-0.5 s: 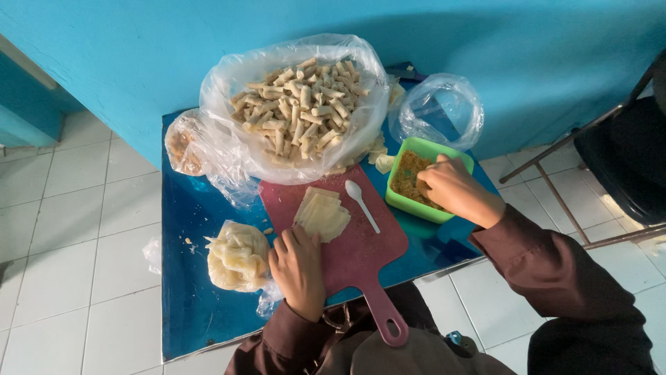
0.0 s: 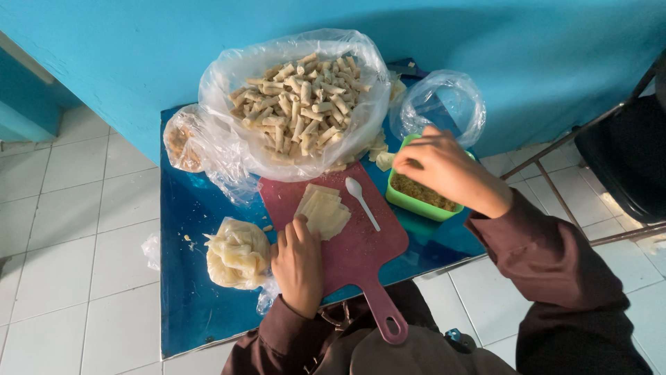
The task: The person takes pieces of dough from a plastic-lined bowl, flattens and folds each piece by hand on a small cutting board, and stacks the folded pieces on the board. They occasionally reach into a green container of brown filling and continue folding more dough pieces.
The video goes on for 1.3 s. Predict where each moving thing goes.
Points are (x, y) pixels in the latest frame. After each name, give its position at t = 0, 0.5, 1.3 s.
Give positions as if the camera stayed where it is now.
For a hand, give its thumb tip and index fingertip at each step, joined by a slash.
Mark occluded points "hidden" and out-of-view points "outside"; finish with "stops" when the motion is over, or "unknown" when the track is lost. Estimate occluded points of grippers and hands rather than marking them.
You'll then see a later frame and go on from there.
pinch of brown filling: (410, 165) (375, 188) (325, 223)
right hand: (398, 173)/(402, 171) (326, 232)/(320, 223) (329, 227)/(326, 215)

